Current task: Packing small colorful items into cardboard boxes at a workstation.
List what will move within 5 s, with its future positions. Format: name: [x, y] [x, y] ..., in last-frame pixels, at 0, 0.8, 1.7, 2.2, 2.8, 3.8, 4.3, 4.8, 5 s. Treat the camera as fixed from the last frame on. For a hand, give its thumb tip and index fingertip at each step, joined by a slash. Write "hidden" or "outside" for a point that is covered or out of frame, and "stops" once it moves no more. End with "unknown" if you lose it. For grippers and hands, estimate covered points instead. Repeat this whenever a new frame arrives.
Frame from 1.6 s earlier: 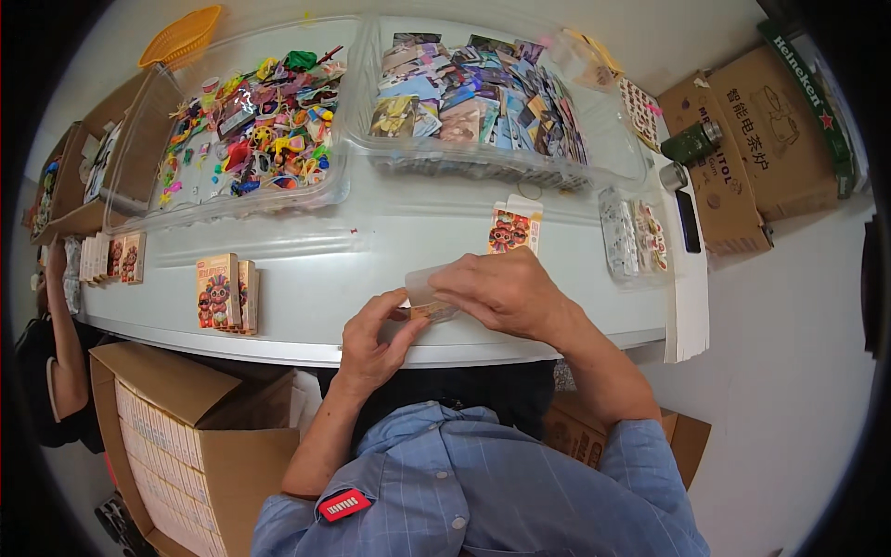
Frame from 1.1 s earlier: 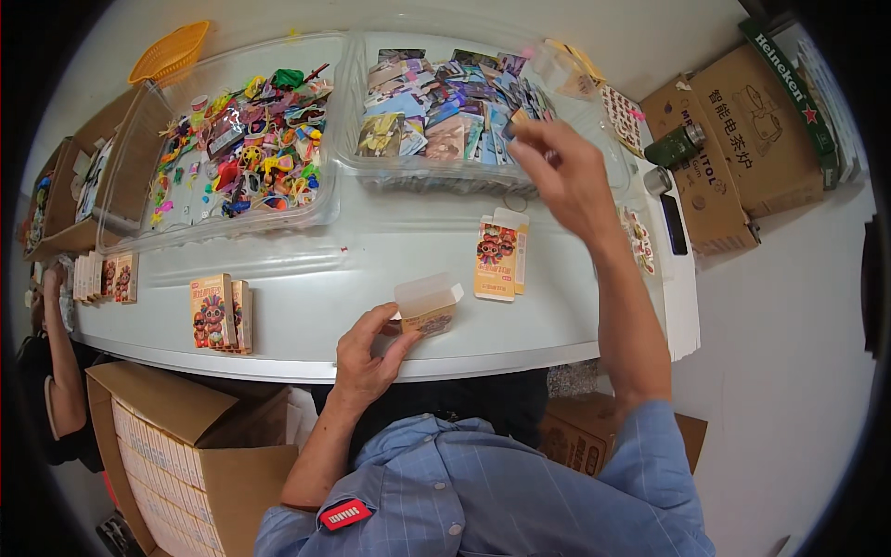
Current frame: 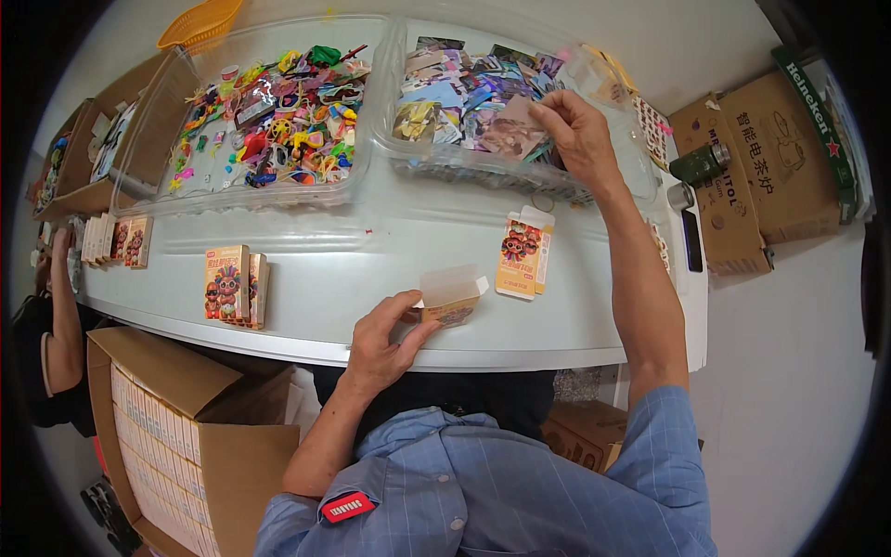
small orange printed carton: [448, 302] [446, 301] [444, 298] [442, 298] [448, 305] [446, 298] [450, 304] [451, 326] [450, 326]
brownish picture card: [517, 125] [516, 116] [547, 122] [516, 170] [453, 279] [444, 295] hidden hidden hidden
left hand: [434, 327]/[417, 292] [431, 323]/[416, 283] [430, 321]/[409, 282] [428, 321]/[411, 282] [428, 321]/[412, 283] [426, 321]/[419, 285] [429, 309]/[432, 290] [427, 348]/[433, 323] [426, 347]/[430, 321]
right hand: [531, 112]/[535, 116] [548, 107]/[543, 101] [579, 95]/[580, 108] [568, 159]/[566, 142] [473, 264]/[452, 248] [479, 276]/[463, 271] [469, 293]/[458, 280] [474, 328]/[465, 311] [473, 328]/[464, 310]

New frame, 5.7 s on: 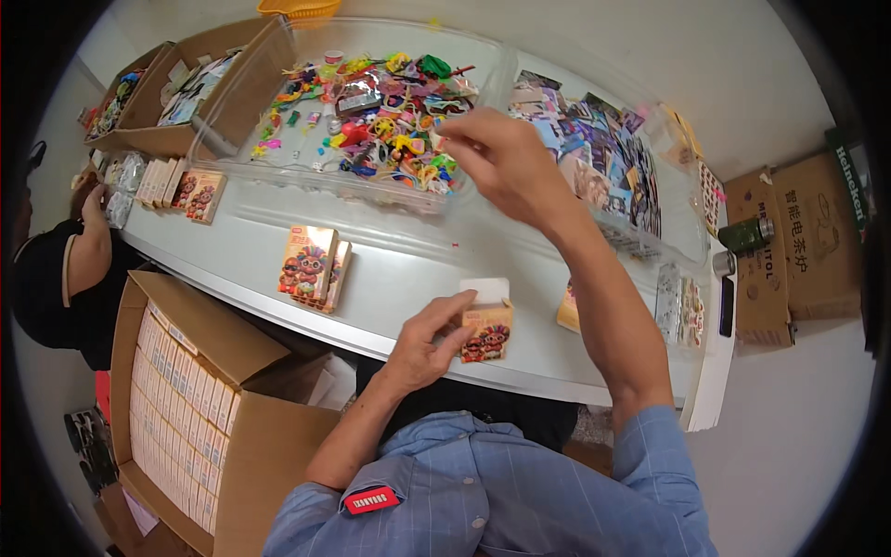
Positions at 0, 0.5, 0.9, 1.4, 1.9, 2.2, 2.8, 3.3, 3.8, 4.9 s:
small orange printed carton: [484, 330] [489, 329] [488, 321] [488, 320] [509, 318] [510, 318] [510, 316] [511, 314] [498, 301] [501, 311]
small yellow plastic toy: hidden hidden [414, 131] [476, 117] [539, 294] [517, 319] [518, 323] [551, 310] [536, 292] [537, 294]
pink plastic loop toy: hidden hidden [403, 120] [482, 127] [554, 274] [536, 300] [533, 292] [531, 292] [506, 283] [502, 307]
left hand: [465, 326]/[470, 296] [477, 335]/[474, 306] [476, 331]/[467, 297] [471, 333]/[459, 295] [492, 334]/[482, 305] [495, 335]/[488, 308] [495, 334]/[487, 305] [496, 332]/[488, 303] [479, 323]/[469, 293] [487, 331]/[483, 304]
right hand: [455, 149]/[445, 134] [425, 153]/[421, 146] [422, 141]/[426, 137] [487, 120]/[479, 137] [549, 300]/[539, 286] [531, 327]/[527, 311] [535, 331]/[527, 316] [550, 315]/[548, 308] [552, 293]/[557, 273] [519, 326]/[515, 307]

